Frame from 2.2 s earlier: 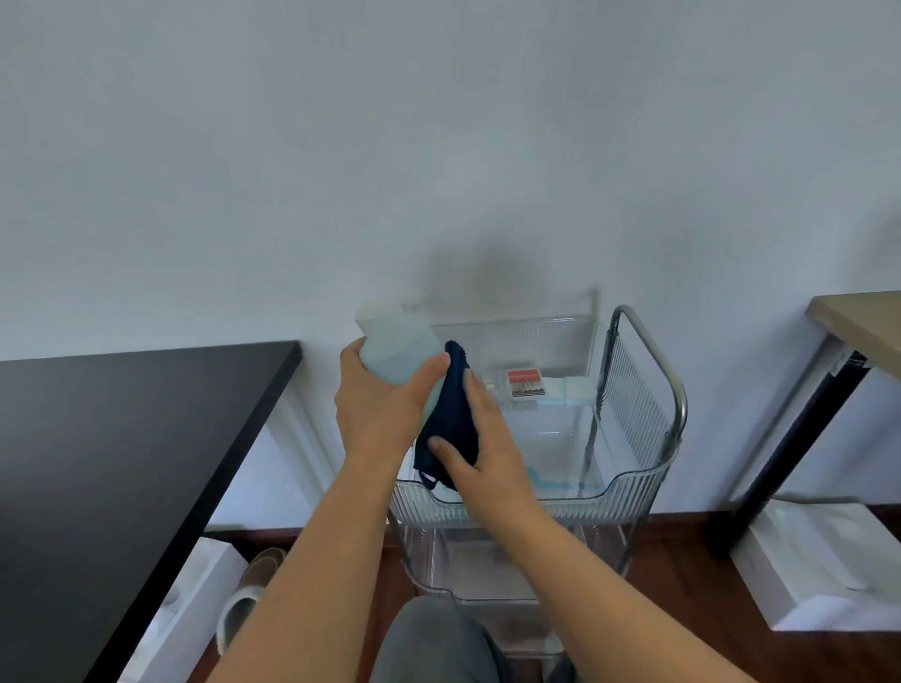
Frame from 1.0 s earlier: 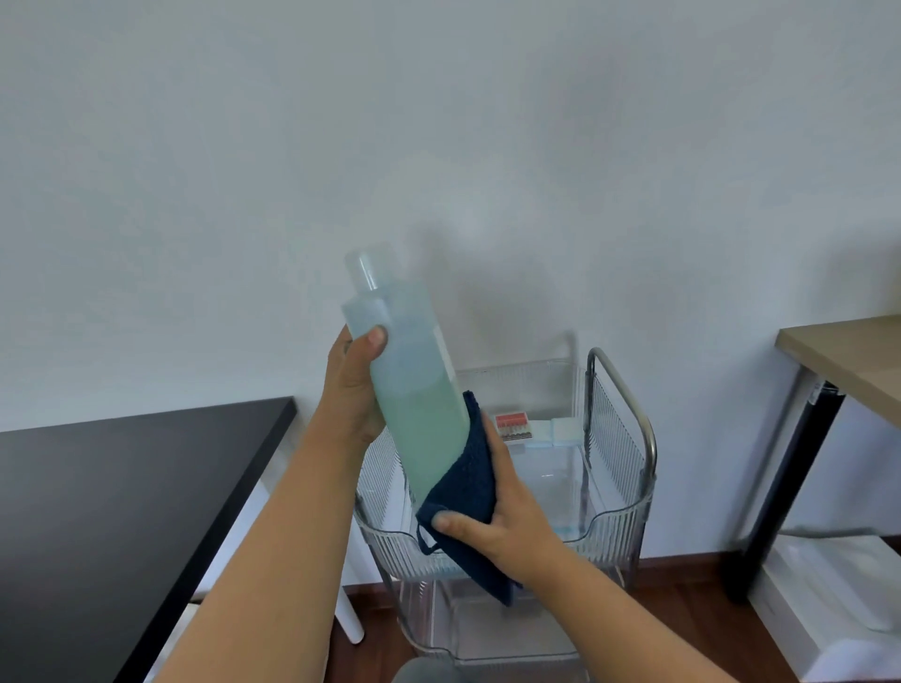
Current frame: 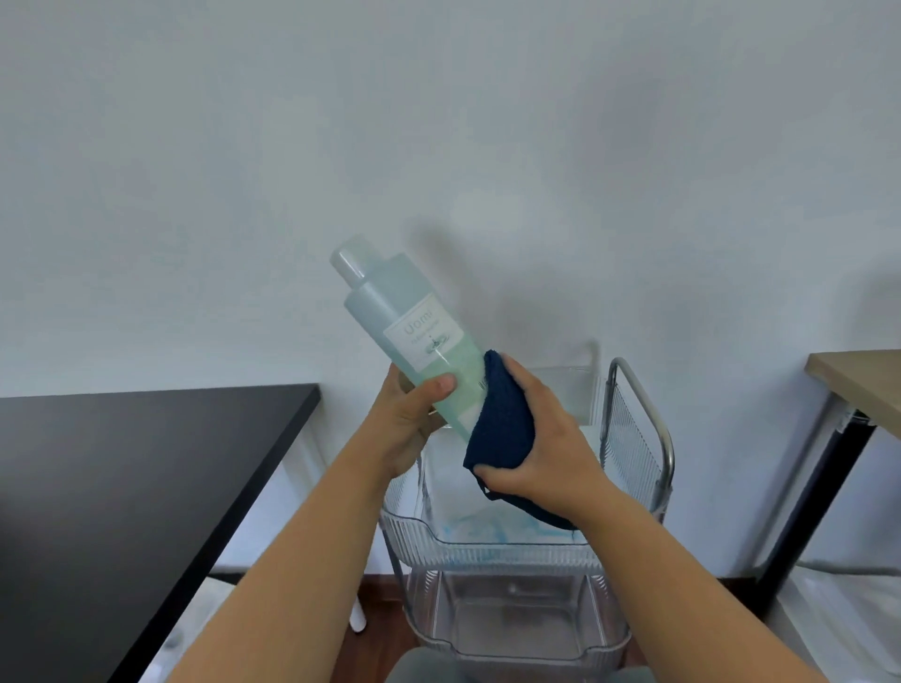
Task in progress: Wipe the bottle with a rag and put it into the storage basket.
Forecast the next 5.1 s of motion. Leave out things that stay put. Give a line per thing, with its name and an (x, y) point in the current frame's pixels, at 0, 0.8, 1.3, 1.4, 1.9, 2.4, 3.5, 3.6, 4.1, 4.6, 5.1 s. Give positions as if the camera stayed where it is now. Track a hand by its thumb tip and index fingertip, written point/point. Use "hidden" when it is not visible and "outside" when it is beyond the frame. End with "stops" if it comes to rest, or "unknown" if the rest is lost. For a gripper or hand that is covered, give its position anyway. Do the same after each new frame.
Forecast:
translucent bottle of green liquid: (431, 348) (421, 355) (408, 356) (410, 349) (413, 346) (403, 351) (412, 367) (401, 368) (421, 377) (425, 354) (455, 374)
dark blue rag: (504, 434) (492, 443) (484, 436) (478, 438) (481, 437) (486, 439) (487, 428) (495, 451) (504, 429) (507, 439) (559, 456)
left hand: (465, 375)/(458, 347) (475, 399)/(450, 362) (451, 375)/(440, 365) (449, 369)/(441, 361) (452, 363)/(449, 355) (425, 355)/(426, 346) (444, 405)/(443, 370) (432, 399)/(434, 366) (457, 435)/(459, 378) (468, 390)/(428, 352) (499, 397)/(444, 373)
right hand: (474, 470)/(505, 355) (466, 481)/(496, 366) (462, 485)/(479, 380) (460, 490)/(474, 383) (479, 479)/(469, 396) (501, 452)/(471, 393) (444, 415)/(453, 337) (455, 460)/(473, 358) (466, 380)/(449, 379) (468, 457)/(492, 353) (542, 420)/(548, 381)

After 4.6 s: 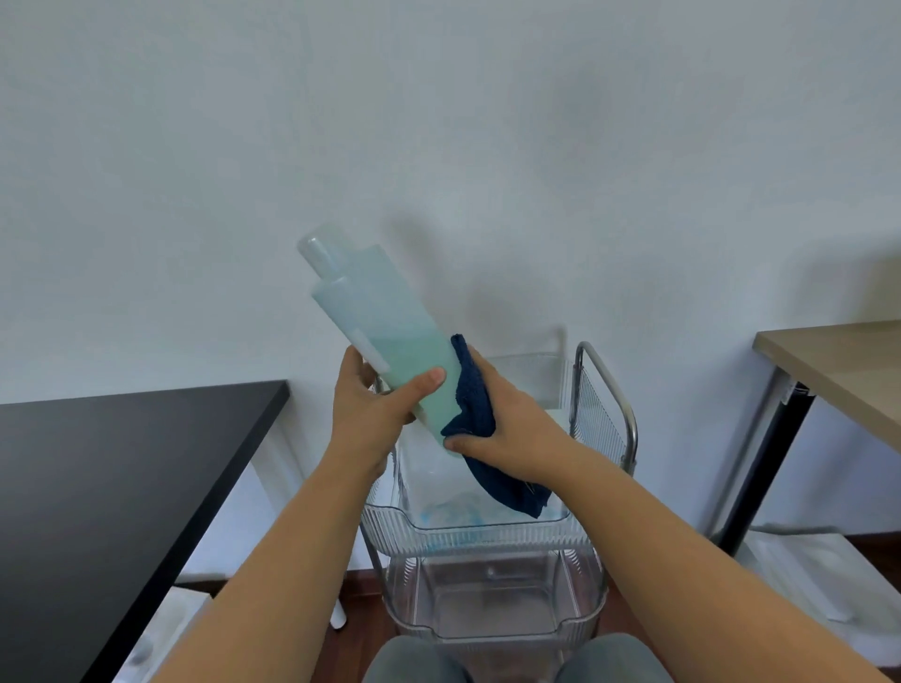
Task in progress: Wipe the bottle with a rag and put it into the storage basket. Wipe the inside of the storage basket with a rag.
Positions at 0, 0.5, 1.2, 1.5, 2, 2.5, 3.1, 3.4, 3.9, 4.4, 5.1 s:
translucent bottle of green liquid: (396, 342) (427, 363) (525, 381) (525, 389) stops
dark blue rag: (480, 423) (531, 437) (571, 438) (559, 426) (492, 454) (459, 442) (447, 497) (440, 511) (471, 501) (521, 511) (454, 510)
left hand: (441, 375)/(399, 340) (472, 383)/(417, 362) (555, 422)/(516, 380) (522, 406)/(519, 356) (493, 400)/(484, 378) (440, 382)/(438, 382) (400, 486)/(412, 476) (387, 418)/(391, 381) (359, 412)/(361, 358) (358, 418)/(361, 361) (358, 421)/(360, 369)
right hand: (443, 442)/(463, 340) (514, 404)/(519, 365) (554, 395)/(542, 391) (548, 398)/(536, 387) (487, 405)/(480, 400) (495, 426)/(482, 426) (480, 506)/(467, 501) (420, 488)/(420, 464) (459, 519)/(439, 495) (537, 520)/(545, 512) (452, 519)/(443, 492)

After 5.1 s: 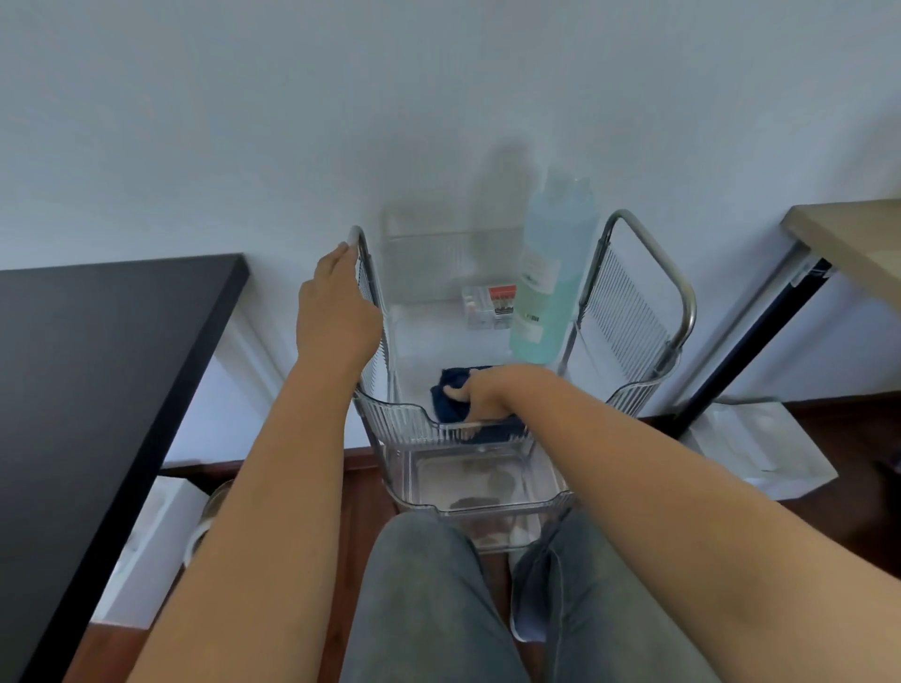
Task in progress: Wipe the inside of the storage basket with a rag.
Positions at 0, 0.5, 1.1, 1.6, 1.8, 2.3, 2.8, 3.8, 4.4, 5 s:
dark blue rag: (462, 401) (497, 402) (412, 390) (525, 399) (496, 408) (405, 384) (394, 386) (504, 422) (485, 424) (479, 424)
left hand: (351, 305)/(347, 238) (347, 311)/(345, 244) (347, 310)/(344, 246) (345, 312)/(344, 246) (348, 312)/(344, 246) (349, 311)/(345, 246) (347, 311)/(348, 249) (349, 320)/(345, 250) (346, 341)/(361, 284) (347, 351)/(358, 285)
right hand: (461, 411)/(446, 382) (506, 398)/(515, 398) (432, 416)/(420, 421) (558, 393)/(535, 423) (528, 401)/(501, 419) (411, 380)/(411, 381) (420, 400)/(403, 413) (505, 414)/(485, 427) (476, 417)/(459, 424) (469, 419)/(456, 426)

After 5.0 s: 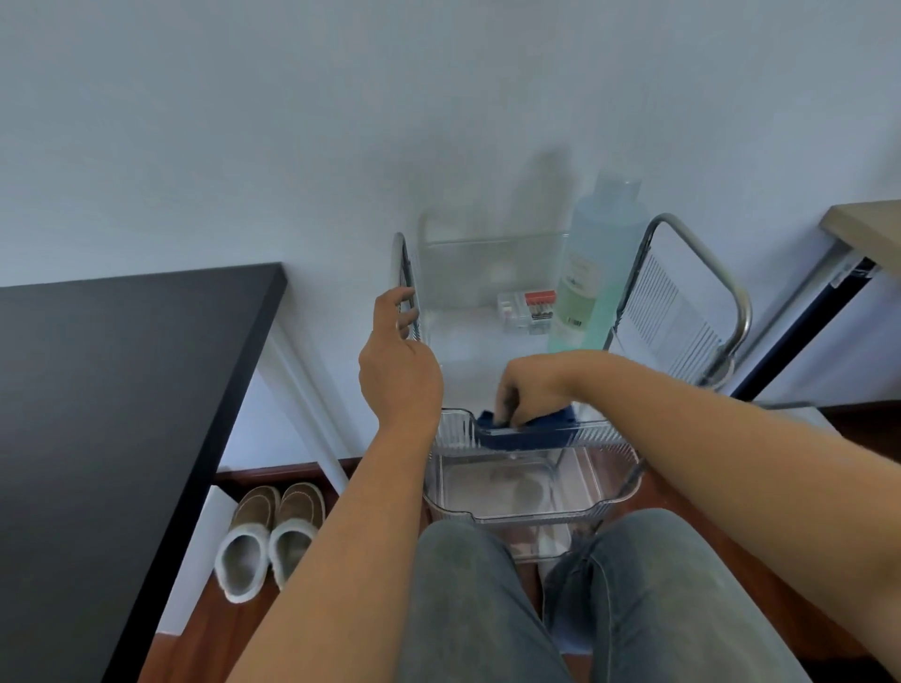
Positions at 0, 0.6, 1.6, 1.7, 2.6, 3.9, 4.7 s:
dark blue rag: (525, 430) (483, 367) (496, 399) (492, 393) (599, 391) (511, 428) (594, 371)
left hand: (395, 358)/(406, 292) (399, 352)/(408, 293) (399, 350)/(411, 293) (400, 351)/(412, 293) (400, 360)/(416, 296) (400, 368)/(412, 297) (588, 390)/(588, 300)
right hand: (514, 425)/(502, 432) (487, 348)/(466, 347) (522, 413)/(490, 406) (514, 398)/(491, 385) (626, 399)/(617, 393) (515, 416)/(497, 423) (577, 345)/(574, 365)

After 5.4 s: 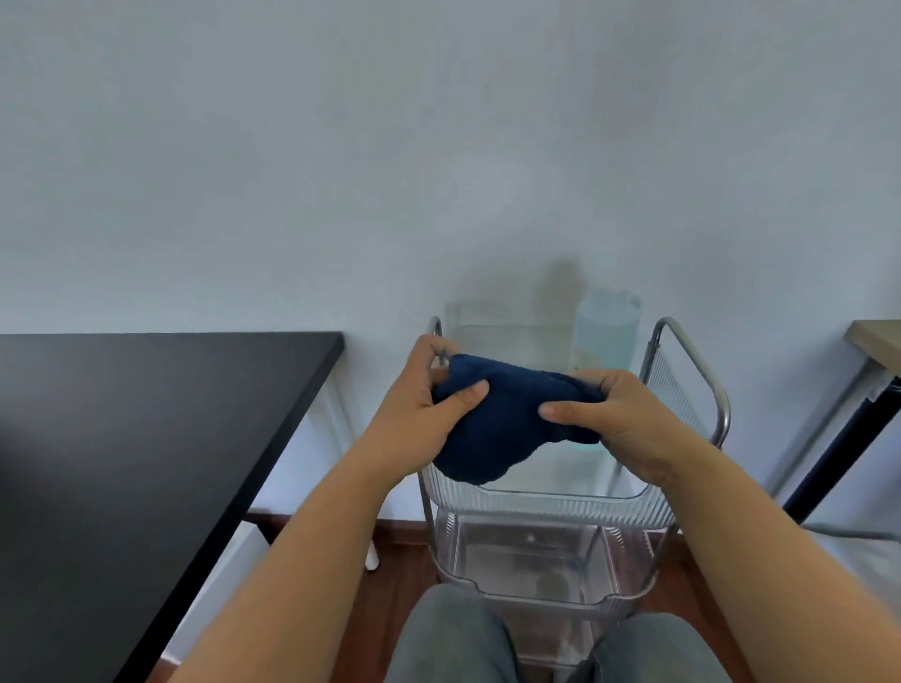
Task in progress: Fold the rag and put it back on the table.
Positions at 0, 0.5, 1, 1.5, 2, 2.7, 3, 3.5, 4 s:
dark blue rag: (504, 417) (384, 485) (343, 515) (351, 502) (223, 476) outside outside stops
left hand: (482, 379)/(466, 360) (342, 433)/(337, 417) (339, 441)/(339, 433) (294, 435)/(272, 422) (136, 435)/(150, 418) outside outside (42, 659)/(34, 600) (277, 472)/(270, 412)
right hand: (541, 413)/(529, 388) (423, 427)/(417, 400) (400, 524)/(393, 481) (417, 444)/(420, 446) (251, 412)/(232, 382) outside outside (67, 678)/(80, 602) (380, 471)/(370, 424)

